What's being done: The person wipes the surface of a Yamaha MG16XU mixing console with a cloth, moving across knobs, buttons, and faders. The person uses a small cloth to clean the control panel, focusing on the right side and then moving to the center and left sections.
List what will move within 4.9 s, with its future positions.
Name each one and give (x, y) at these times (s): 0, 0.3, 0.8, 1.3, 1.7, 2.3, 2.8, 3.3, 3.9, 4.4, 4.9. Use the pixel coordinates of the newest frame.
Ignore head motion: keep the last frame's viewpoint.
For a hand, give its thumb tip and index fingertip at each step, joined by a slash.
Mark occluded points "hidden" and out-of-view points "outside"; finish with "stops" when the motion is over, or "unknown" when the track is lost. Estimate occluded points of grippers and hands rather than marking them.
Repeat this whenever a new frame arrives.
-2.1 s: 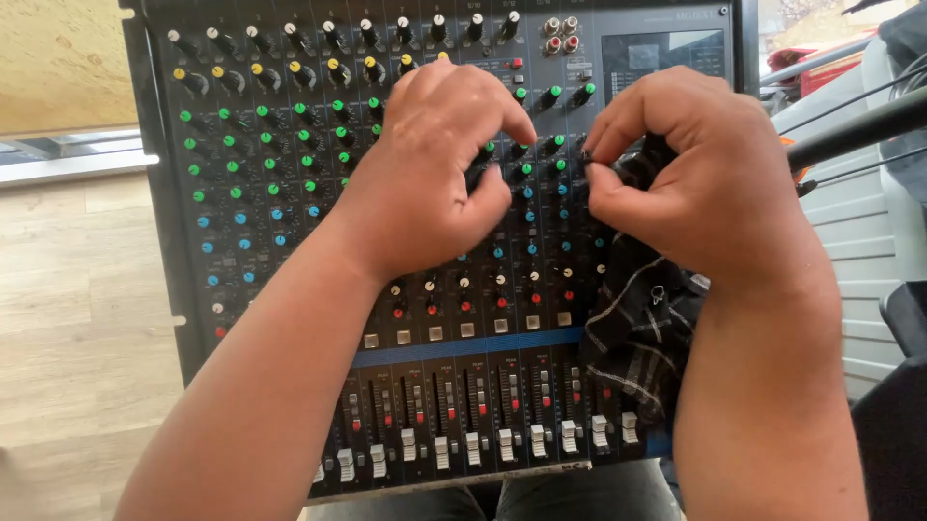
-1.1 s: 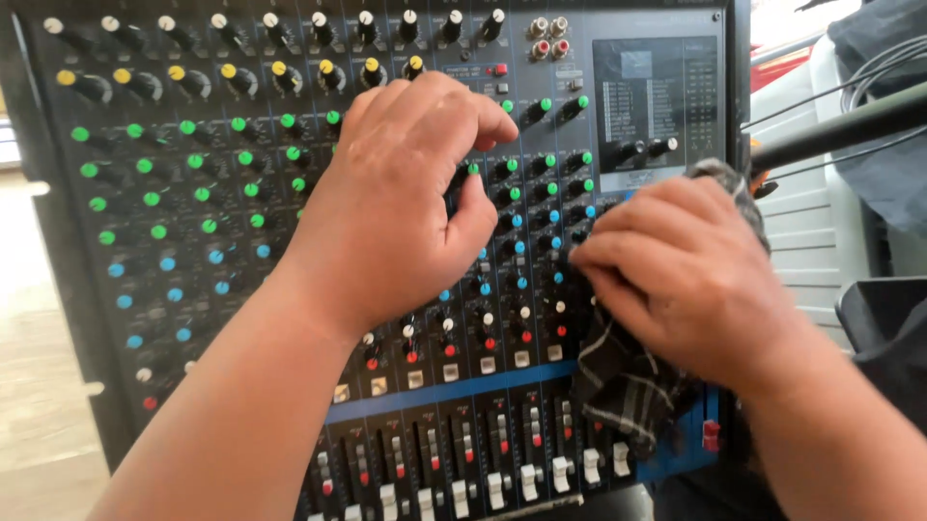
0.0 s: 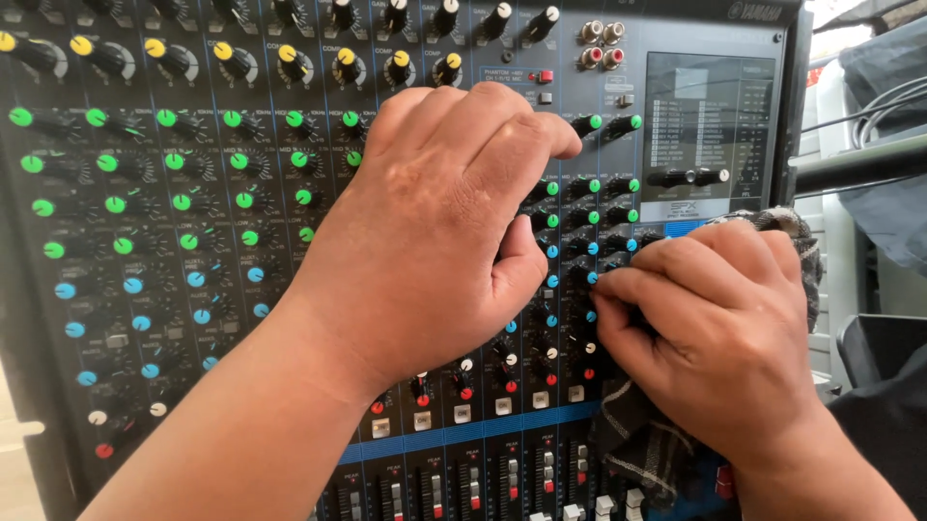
black and white plaid cloth: (645, 423) (642, 424) (641, 426) (640, 425) (638, 427) (638, 426) (651, 404) (653, 393) (650, 426) (649, 426) (651, 408)
left hand: (500, 220)/(565, 154) (500, 230)/(562, 153) (499, 239)/(560, 153) (497, 239)/(562, 154) (493, 236)/(560, 153) (485, 234)/(560, 153) (484, 231)/(557, 155) (496, 229)/(561, 149) (501, 224)/(553, 173) (499, 227)/(554, 171) (502, 232)/(556, 169)
right hand: (598, 276)/(607, 293) (595, 279)/(606, 292) (600, 268)/(605, 280) (596, 282)/(600, 293) (599, 280)/(602, 286) (596, 279)/(600, 291) (657, 258)/(664, 256) (665, 257)/(674, 258) (609, 282)/(614, 288) (600, 300)/(602, 308) (647, 288)/(656, 281)

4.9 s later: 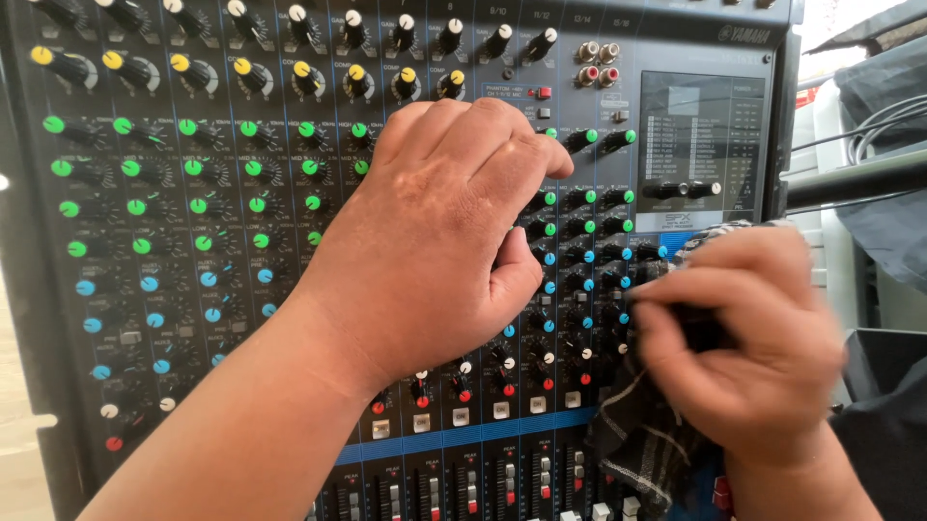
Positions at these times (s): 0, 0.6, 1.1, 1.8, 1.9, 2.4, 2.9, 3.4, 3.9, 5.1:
black and white plaid cloth: (645, 412) (652, 413) (662, 403) (652, 418) (648, 416) (644, 410) (644, 421) stops
left hand: (500, 238)/(552, 179) (499, 221)/(553, 176) (520, 231)/(556, 175) (515, 234)/(554, 174) (516, 238)/(552, 175) (517, 240)/(551, 173) (514, 241)/(553, 172) (515, 246)/(552, 174) stops
right hand: (641, 295)/(649, 288) (650, 268)/(652, 268) (658, 282)/(652, 294) (630, 287)/(636, 278) (640, 299)/(639, 283) (638, 289)/(643, 303) (633, 284)/(637, 292) (628, 281)/(636, 294) (631, 269)/(636, 292) (627, 280)/(635, 296)

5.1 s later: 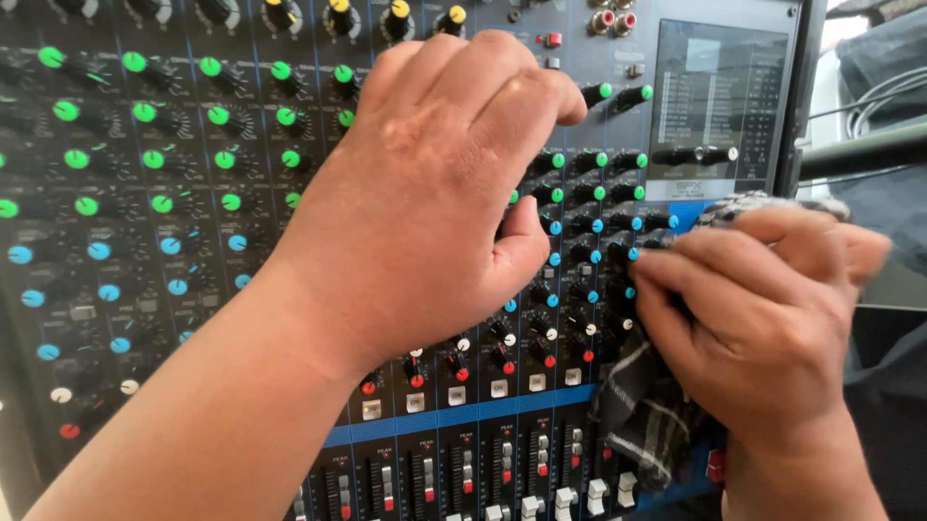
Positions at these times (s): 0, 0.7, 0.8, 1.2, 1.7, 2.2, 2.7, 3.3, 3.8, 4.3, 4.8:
black and white plaid cloth: (645, 398) (670, 366) (696, 339) (686, 348) (666, 358) (662, 377) (659, 381) (645, 405) (647, 402) (653, 399) (649, 394)
left hand: (513, 215)/(563, 121) (511, 209)/(565, 118) (516, 211)/(571, 118) (521, 203)/(567, 116) (518, 198)/(569, 118) (523, 203)/(569, 122) (519, 209)/(567, 126) (511, 204)/(566, 127) (507, 206)/(558, 124) (570, 259)/(618, 203) (574, 214)/(557, 253)
right hand: (632, 251)/(640, 269) (723, 237)/(735, 226) (786, 223)/(795, 225) (711, 233)/(721, 242) (667, 255)/(675, 270) (653, 248)/(654, 254) (653, 242)/(652, 239) (631, 257)/(611, 244) (638, 262)/(604, 251) (649, 272)/(655, 282) (628, 260)/(647, 273)

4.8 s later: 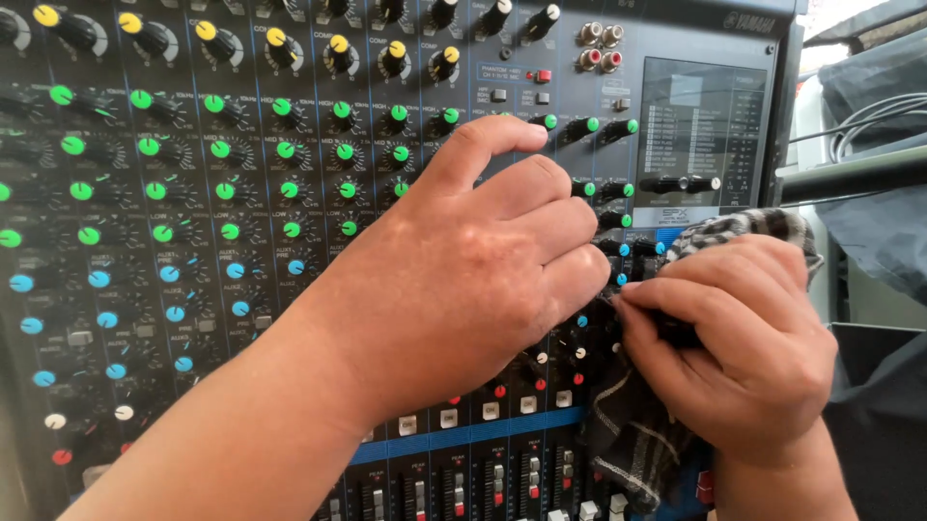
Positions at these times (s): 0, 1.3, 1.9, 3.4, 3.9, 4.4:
black and white plaid cloth: (637, 417) (644, 404) (656, 393) (658, 403) (657, 388) (636, 428)
left hand: (562, 242)/(547, 280) (540, 281)/(550, 259) (537, 289)/(551, 248) (539, 277)/(566, 237) stops
right hand: (616, 284)/(634, 297) (623, 296)/(633, 297) (625, 295)/(637, 286) (633, 285)/(643, 279) (642, 293)/(663, 289) (603, 304)/(628, 308)

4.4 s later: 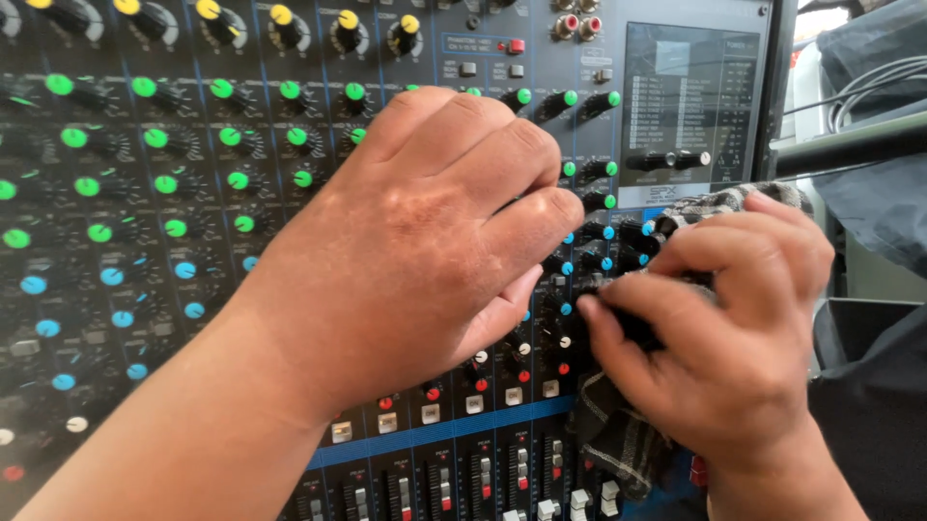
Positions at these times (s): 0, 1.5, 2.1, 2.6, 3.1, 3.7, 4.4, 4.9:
black and white plaid cloth: (620, 420) (614, 430) (626, 392) (630, 395) (634, 399) (635, 417) (635, 403) (637, 406)
left hand: (522, 269)/(540, 225) (513, 276)/(536, 219) (509, 272)/(534, 222) (515, 262)/(545, 213) (515, 246)/(552, 213) stops
right hand: (584, 291)/(611, 295) (604, 308)/(576, 289) (636, 289)/(627, 284) (620, 300)/(614, 300) (623, 302)/(628, 280) (609, 326)/(617, 322) (646, 316)/(639, 322) (646, 321)/(650, 332)

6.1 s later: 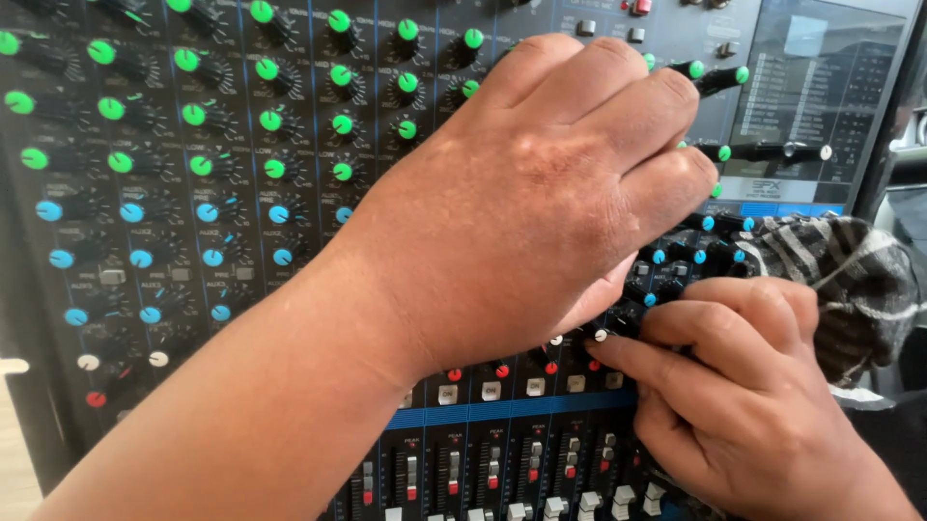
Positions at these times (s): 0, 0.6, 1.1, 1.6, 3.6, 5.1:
black and white plaid cloth: (826, 297) (814, 295) (805, 317) (788, 317) (750, 290) (812, 279)
left hand: (608, 219)/(654, 183) (612, 235)/(663, 176) (626, 184)/(687, 154) (632, 168)/(695, 128) unknown
right hand: (643, 368)/(604, 347) (611, 364)/(634, 385) (577, 383)/(557, 371) (582, 373)/(531, 349) (573, 329)/(563, 350) (632, 369)/(600, 346)

